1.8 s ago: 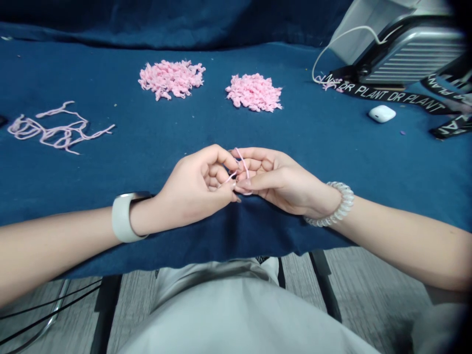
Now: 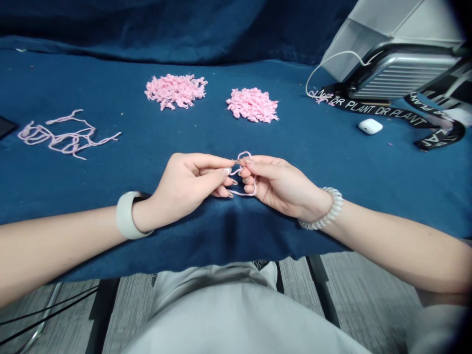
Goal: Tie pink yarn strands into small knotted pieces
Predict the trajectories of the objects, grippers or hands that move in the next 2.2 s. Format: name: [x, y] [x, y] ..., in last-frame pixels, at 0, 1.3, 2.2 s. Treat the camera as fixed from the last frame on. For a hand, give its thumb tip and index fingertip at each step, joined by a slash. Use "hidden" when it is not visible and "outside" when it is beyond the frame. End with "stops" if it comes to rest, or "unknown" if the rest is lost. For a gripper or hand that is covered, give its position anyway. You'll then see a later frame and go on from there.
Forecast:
left hand: [230, 173]/[236, 165] [241, 194]/[241, 154] [237, 187]/[240, 167]

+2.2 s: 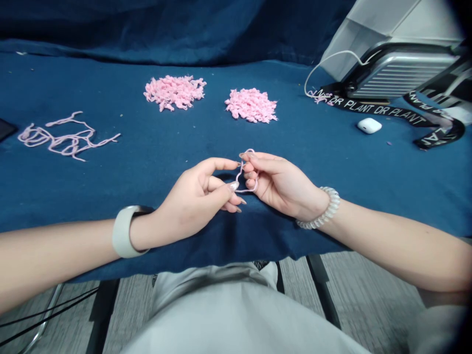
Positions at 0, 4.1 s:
left hand: [235, 187]/[239, 167] [330, 239]/[369, 251]

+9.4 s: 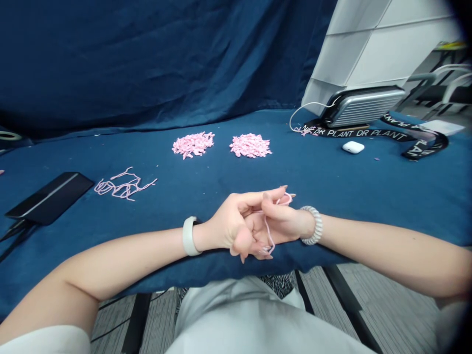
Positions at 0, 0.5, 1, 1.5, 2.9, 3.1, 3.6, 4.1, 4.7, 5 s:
pink yarn strand: [268, 230] [238, 179] [252, 157] [218, 176] [252, 179] [247, 190] [237, 196] [240, 185] [242, 199] [245, 202]
left hand: [281, 249]/[287, 191] [218, 183]/[219, 181] [200, 171]/[200, 184] [162, 147]/[170, 166] [212, 184]/[213, 183] [224, 179]/[223, 181] [236, 181]/[235, 181] [240, 186]/[242, 182] [244, 193]/[247, 189] [244, 192]/[241, 200]
right hand: [260, 196]/[246, 256] [258, 174]/[264, 190] [318, 117]/[318, 146] [262, 163]/[255, 163] [287, 146]/[288, 133] [263, 152]/[265, 138] [240, 172]/[242, 173] [240, 178]/[239, 164] [235, 191]/[230, 176] [234, 189]/[233, 176]

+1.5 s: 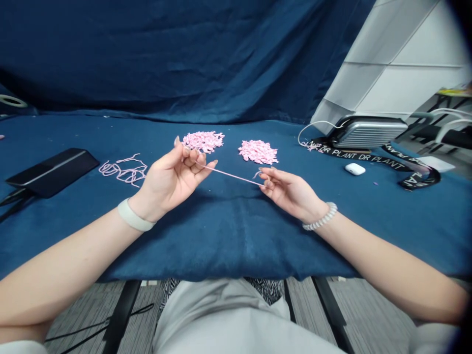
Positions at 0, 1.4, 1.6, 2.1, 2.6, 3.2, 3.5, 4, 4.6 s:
pink yarn strand: [230, 175] [260, 183] [254, 193] [245, 197] [249, 187] [250, 201] [252, 204] [254, 204] [255, 208]
left hand: [184, 138]/[188, 158] [222, 182]/[223, 181] [234, 179]/[233, 180] [246, 182]/[245, 182] [250, 187]/[251, 184] [253, 195]/[255, 192] [254, 194]/[249, 201] [253, 195]/[247, 203] [258, 200]/[251, 211]
right hand: [272, 169]/[266, 169] [297, 157]/[300, 146] [275, 159]/[277, 146] [251, 175]/[251, 176] [252, 180]/[251, 167] [244, 192]/[240, 177] [244, 190]/[242, 177] [252, 185]/[243, 183] [246, 194]/[244, 200]

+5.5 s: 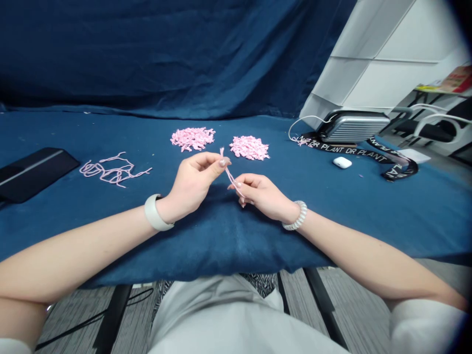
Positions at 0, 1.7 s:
right hand: [232, 185]/[231, 190] [220, 238]/[209, 221]

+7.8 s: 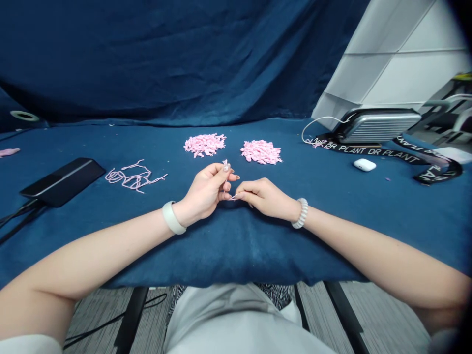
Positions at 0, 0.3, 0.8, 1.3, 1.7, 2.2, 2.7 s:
pink yarn strand: [227, 190] [230, 197] [238, 204] [242, 204] [244, 201] [247, 199] [247, 197]
left hand: [233, 167]/[230, 173] [239, 177]/[236, 183] [247, 188]/[244, 191] [253, 195]/[248, 199] [254, 199]/[248, 203] stops
right hand: [237, 195]/[236, 202] [242, 200]/[236, 201] [249, 194]/[259, 199] [249, 193]/[254, 198] [248, 192]/[253, 197] [251, 192]/[248, 190] [247, 191]/[252, 195]

